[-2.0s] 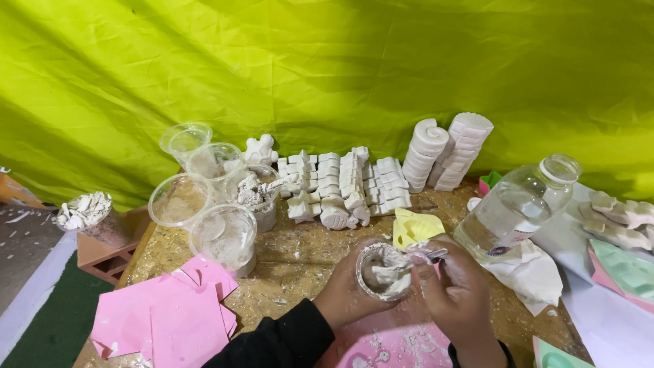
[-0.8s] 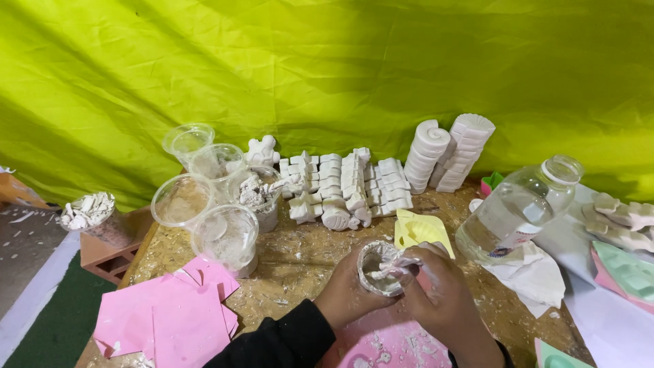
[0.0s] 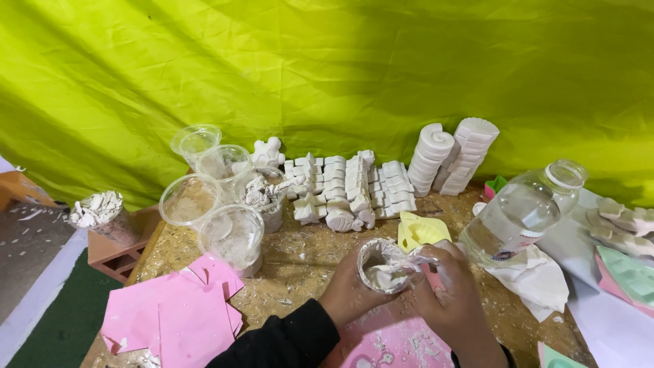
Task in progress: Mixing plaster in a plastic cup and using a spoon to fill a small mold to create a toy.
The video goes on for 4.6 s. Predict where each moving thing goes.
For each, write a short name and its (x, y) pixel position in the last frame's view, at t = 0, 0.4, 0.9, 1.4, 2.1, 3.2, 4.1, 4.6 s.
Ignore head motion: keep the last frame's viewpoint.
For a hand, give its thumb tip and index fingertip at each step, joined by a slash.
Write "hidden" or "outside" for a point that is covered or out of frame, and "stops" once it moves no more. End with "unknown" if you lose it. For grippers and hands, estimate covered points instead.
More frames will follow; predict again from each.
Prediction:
small plaster-coated plastic mixing cup: (384, 267) (383, 274) (388, 272) (385, 268) (383, 268) (384, 279) (392, 279) (392, 282)
plaster-coated metal spoon: (406, 264) (393, 271) (406, 268) (409, 273) (408, 276) (400, 285) (423, 274) (416, 277)
left hand: (408, 291)/(392, 258) (406, 292)/(397, 255) (407, 294)/(397, 254) (409, 292)/(397, 248) (408, 291)/(396, 253) (407, 299)/(397, 258) (409, 308)/(397, 254) (410, 316)/(403, 260)
right hand: (414, 275)/(415, 258) (399, 277)/(395, 260) (415, 277)/(417, 257) (415, 286)/(421, 268) (415, 275)/(409, 272) (405, 284)/(398, 280) (430, 281)/(438, 264) (419, 285)/(420, 271)

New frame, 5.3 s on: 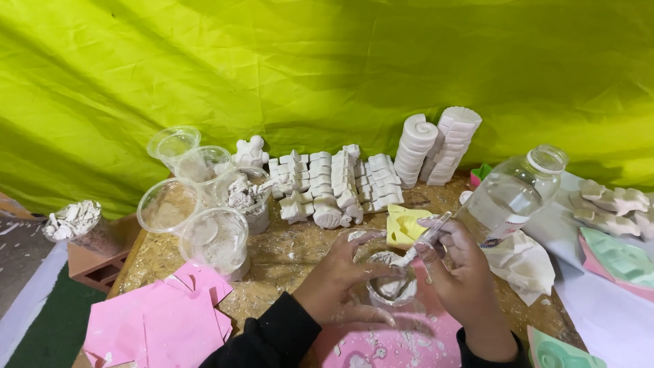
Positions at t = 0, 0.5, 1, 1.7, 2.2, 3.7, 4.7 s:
plaster-coated metal spoon: (419, 246) (419, 246) (420, 255) (412, 256) (391, 281) (397, 278) (414, 274)
left hand: (387, 324)/(401, 276) (385, 321)/(392, 284) (383, 321)/(387, 281) (381, 303)/(377, 290) (394, 320)/(391, 239) (411, 309)/(406, 275) (409, 306)/(398, 270)
right hand: (419, 248)/(422, 236) (425, 246)/(430, 234) (423, 261)/(428, 247) (416, 259)/(420, 248) (389, 279)/(387, 271) (401, 281)/(398, 256) (419, 277)/(424, 267)

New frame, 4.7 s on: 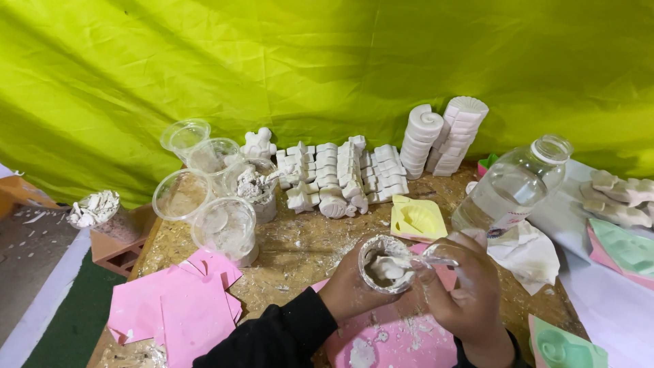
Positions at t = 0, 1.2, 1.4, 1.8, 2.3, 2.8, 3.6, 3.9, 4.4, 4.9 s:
plaster-coated metal spoon: (417, 262) (392, 272) (397, 270) (406, 268) (396, 273) (417, 257) (401, 263) (404, 263) (401, 266) (408, 265)
left hand: (411, 292)/(402, 258) (405, 290)/(398, 251) (407, 288)/(400, 250) (400, 282)/(392, 241) (400, 282)/(395, 247) (401, 285)/(396, 248) (402, 291)/(399, 249) stops
right hand: (422, 265)/(427, 255) (393, 276)/(388, 264) (403, 273)/(404, 262) (418, 295)/(415, 288) (393, 278)/(393, 273) (420, 262)/(422, 252) (406, 270)/(400, 261) (400, 271)/(396, 262) (403, 275)/(394, 269) (406, 268)/(411, 257)

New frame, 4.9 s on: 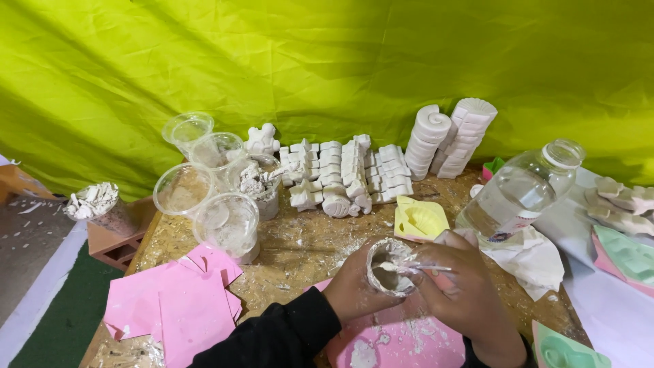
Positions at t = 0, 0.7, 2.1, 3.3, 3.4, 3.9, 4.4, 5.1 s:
small plaster-coated plastic mixing cup: (392, 268) (391, 268) (384, 252) (388, 265) (388, 263) (389, 263) (390, 267) (393, 271)
plaster-coated metal spoon: (414, 267) (419, 267) (409, 262) (407, 273) (412, 268) (419, 254) (417, 274) (419, 269)
left hand: (408, 294)/(403, 248) (407, 297)/(403, 245) (405, 279)/(393, 235) (408, 288)/(396, 257) (408, 288)/(395, 250) (408, 289)/(397, 251) (413, 292)/(406, 255) (411, 293)/(404, 248)
right hand: (411, 270)/(417, 258) (420, 268)/(422, 252) (421, 269)/(419, 268) (412, 272)/(404, 275) (411, 272)/(410, 270) (414, 258)/(418, 252) (414, 274)/(413, 268) (416, 270)/(415, 265)

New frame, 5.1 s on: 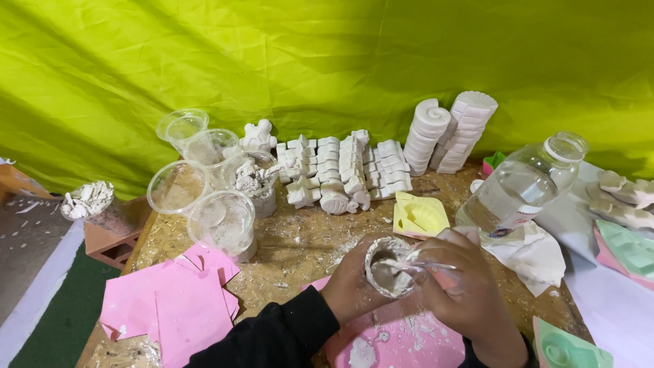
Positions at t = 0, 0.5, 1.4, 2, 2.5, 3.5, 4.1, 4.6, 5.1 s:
small plaster-coated plastic mixing cup: (390, 268) (389, 270) (384, 254) (383, 256) (383, 254) (383, 258) (381, 256) (385, 262) (383, 261)
plaster-coated metal spoon: (417, 265) (411, 270) (424, 240) (413, 274) (410, 262) (403, 266) (402, 263) (403, 268) (405, 269)
left hand: (409, 289)/(402, 244) (408, 286)/(403, 250) (402, 275)/(389, 242) (404, 279)/(398, 243) (399, 271)/(387, 255) (395, 266)/(391, 244) (402, 273)/(395, 244) (401, 280)/(395, 244) (400, 281)/(394, 246)
right hand: (415, 266)/(413, 261) (406, 269)/(409, 272) (423, 245)/(430, 241) (410, 280)/(409, 275) (417, 265)/(413, 262) (408, 268)/(403, 263) (400, 260)/(402, 262) (396, 269)/(396, 265) (395, 269)/(404, 266)

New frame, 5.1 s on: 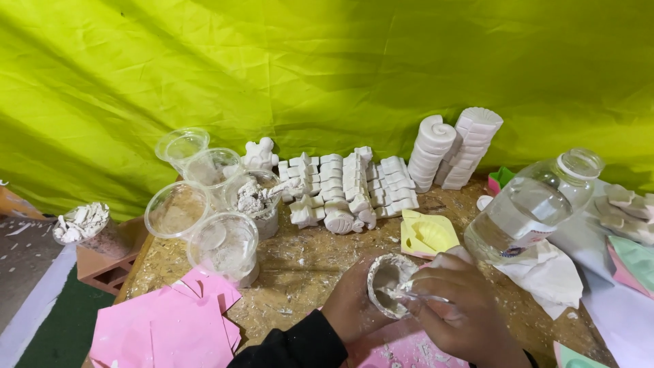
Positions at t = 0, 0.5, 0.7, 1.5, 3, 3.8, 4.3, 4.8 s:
small plaster-coated plastic mixing cup: (392, 286) (394, 287) (393, 286) (398, 288) (391, 279) (385, 275) (392, 285) (395, 286)
plaster-coated metal spoon: (416, 295) (409, 290) (413, 290) (434, 270) (443, 288) (419, 297) (413, 289) (408, 284)
left hand: (411, 308)/(403, 270) (415, 308)/(405, 269) (416, 309)/(404, 273) (419, 309)/(417, 273) (415, 300)/(404, 262) (407, 294)/(394, 267) (403, 302)/(399, 269) (403, 295)/(403, 264)
right hand: (406, 296)/(415, 292) (405, 293)/(406, 291) (413, 296)/(406, 282) (432, 278)/(428, 270) (431, 291)/(448, 285) (416, 304)/(415, 294) (417, 293)/(409, 288) (419, 292)/(412, 284)

